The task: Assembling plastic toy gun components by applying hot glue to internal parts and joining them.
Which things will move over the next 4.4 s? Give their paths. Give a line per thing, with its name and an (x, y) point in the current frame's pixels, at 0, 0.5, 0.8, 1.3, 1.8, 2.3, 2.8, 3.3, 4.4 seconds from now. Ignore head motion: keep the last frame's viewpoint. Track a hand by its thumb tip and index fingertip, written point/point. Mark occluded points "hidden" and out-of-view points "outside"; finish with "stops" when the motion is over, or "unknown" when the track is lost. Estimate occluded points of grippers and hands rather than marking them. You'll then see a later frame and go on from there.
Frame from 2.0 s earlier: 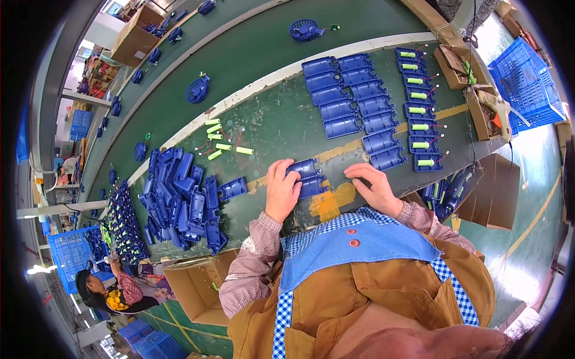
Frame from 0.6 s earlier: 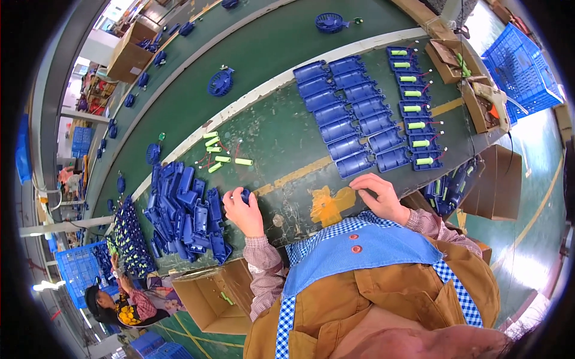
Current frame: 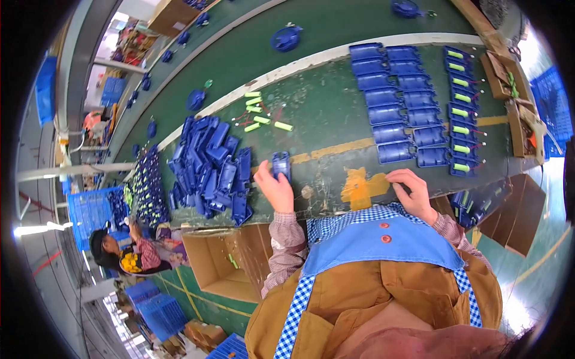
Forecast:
blue plastic half shell: (281, 167) (383, 184) (403, 182) (405, 170) (398, 171) stops
blue plastic half shell: (243, 164) (243, 164) (243, 164) (243, 164) (243, 164) (241, 162) (355, 141) (434, 182) (430, 165)
left hand: (280, 175)/(266, 161) (371, 179)/(372, 175) (394, 176)/(397, 161) (394, 164)/(393, 139) (352, 159)/(343, 138) (249, 171)/(246, 165) (347, 162)/(350, 156) (420, 198)/(427, 187) (395, 185)/(399, 152)
right hand: (395, 184)/(391, 180) (417, 179)/(416, 174) (428, 182)/(428, 176) (428, 169)/(428, 161) (434, 166)/(432, 159) (430, 169)/(430, 163) (440, 170)/(440, 164) (441, 183)/(442, 169) (429, 181)/(433, 170)

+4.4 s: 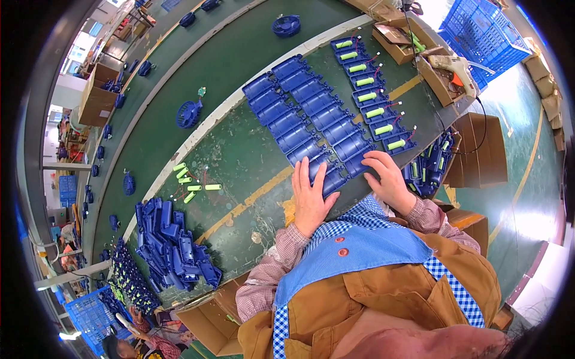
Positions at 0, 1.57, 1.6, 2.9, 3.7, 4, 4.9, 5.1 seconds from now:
white hot glue gun: (455, 67) (453, 68) (453, 68) (444, 50) (321, 52) (316, 54) (324, 53) (327, 53)
green battery with wires: (212, 188) (208, 192) (208, 192) (240, 135) (248, 105) (252, 92) (285, 64) (287, 67)
left hand: (337, 195)/(324, 164) (208, 194)/(205, 194) (207, 193)/(204, 194) (241, 142)/(241, 137) (251, 112)/(250, 112) (255, 99)/(253, 99) (289, 71)/(281, 69) (289, 73)/(284, 70)
right hand: (367, 177)/(365, 164) (454, 80)/(460, 77) (454, 80)/(460, 77) (450, 82)/(430, 57) (333, 77)/(320, 71) (330, 81)/(318, 73) (334, 80)/(327, 71) (338, 82)/(329, 73)

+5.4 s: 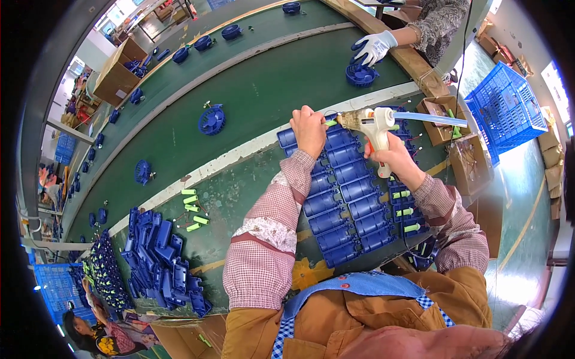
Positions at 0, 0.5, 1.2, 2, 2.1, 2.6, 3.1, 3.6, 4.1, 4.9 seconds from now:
white hot glue gun: (373, 123) (375, 125) (377, 126) (388, 128) (390, 131) (373, 140) (381, 138) stops
green battery with wires: hidden hidden hidden (182, 208) (189, 205) (258, 184) (319, 143) (336, 138) stops
left hand: (326, 127)/(322, 124) (326, 127)/(322, 119) (193, 188)/(193, 182) (182, 204)/(180, 201) (185, 207)/(187, 197) (256, 183)/(256, 177) (320, 146)/(313, 142) (335, 141)/(332, 134) (335, 142)/(333, 136) (281, 179)/(277, 172)
right hand: (373, 157)/(368, 142) (377, 160)/(369, 144) (379, 156)/(369, 141) (391, 161)/(379, 144) (393, 165)/(381, 147) (378, 176)/(367, 158) (382, 170)/(374, 156) (386, 178)/(377, 160) stops

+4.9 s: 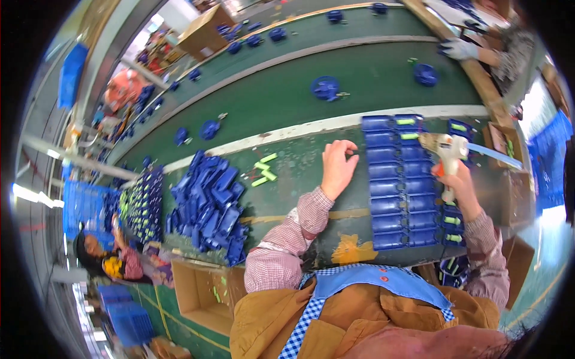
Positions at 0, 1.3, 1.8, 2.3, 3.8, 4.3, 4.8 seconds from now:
white hot glue gun: (448, 148) (461, 160) (463, 162) (460, 167) (463, 172) (457, 171) (460, 177)
green battery with wires: hidden (275, 155) (268, 156) (280, 172) (313, 184) (306, 188) (317, 186)
left hand: (355, 159)/(353, 151) (274, 159)/(274, 153) (269, 158)/(268, 151) (277, 177)/(274, 174) (316, 187)/(316, 179) (305, 191)/(304, 182) (312, 189)/(312, 183)
right hand: (443, 178)/(439, 167) (460, 189)/(454, 169) (459, 191)/(452, 171) (449, 199)/(446, 178) (457, 200)/(450, 179) (443, 205)/(440, 186) (446, 208)/(445, 189)

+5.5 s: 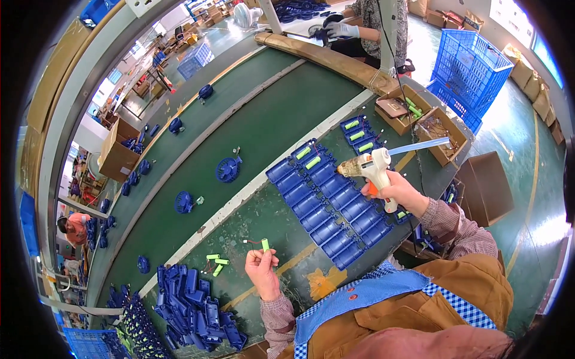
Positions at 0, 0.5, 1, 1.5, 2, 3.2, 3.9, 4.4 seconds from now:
white hot glue gun: (371, 165) (373, 167) (354, 168) (358, 163) (366, 166) (361, 163) (368, 164) (362, 167)
green battery with wires: (266, 246) (268, 245) (283, 215) (305, 177) (322, 173) (318, 177) stops
green battery with wires: hidden hidden hidden hidden hidden hidden (202, 246) (215, 257)
left hand: (266, 251)/(263, 258) (271, 249)/(268, 244) (285, 220)/(283, 216) (309, 182)/(302, 180) (324, 178)/(320, 174) (227, 255)/(226, 249) (206, 248)/(199, 241) (217, 259)/(211, 255)
right hand: (377, 196)/(365, 181) (382, 197)/(368, 184) (364, 198)/(353, 185) (367, 193)/(356, 181) (372, 195)/(363, 183) (370, 191)/(358, 180) (379, 191)/(367, 178) (369, 198)/(358, 186)

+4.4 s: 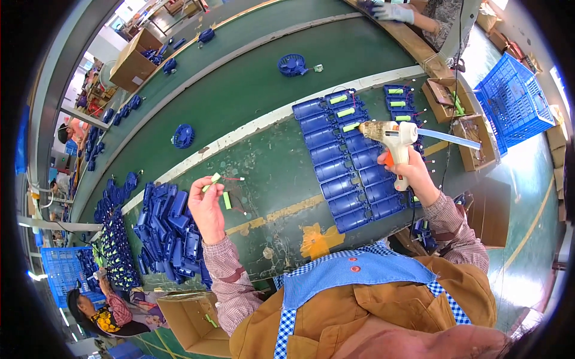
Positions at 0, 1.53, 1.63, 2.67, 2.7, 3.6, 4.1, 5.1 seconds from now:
white hot glue gun: (396, 136) (400, 149) (403, 150) (405, 154) (405, 154) (400, 153) (409, 159) (415, 172)
green battery with wires: (211, 182) (344, 139) (350, 140) (355, 142) stops
green battery with wires: (227, 200) (227, 200) (227, 200) (227, 200) (227, 200) (222, 194) (271, 172) (365, 156)
left hand: (213, 186)/(208, 179) (343, 146)/(336, 143) (350, 146)/(342, 141) (353, 147)/(350, 137) (353, 146)/(348, 136) (223, 195)/(220, 185) (265, 175)/(262, 178) (361, 161)/(357, 156)
right hand: (392, 168)/(385, 153) (397, 182)/(391, 168) (399, 181)/(394, 168) (400, 187)/(396, 172) (400, 187)/(395, 171) (395, 186)/(388, 173) (405, 192)/(397, 175) (408, 204)/(403, 187)

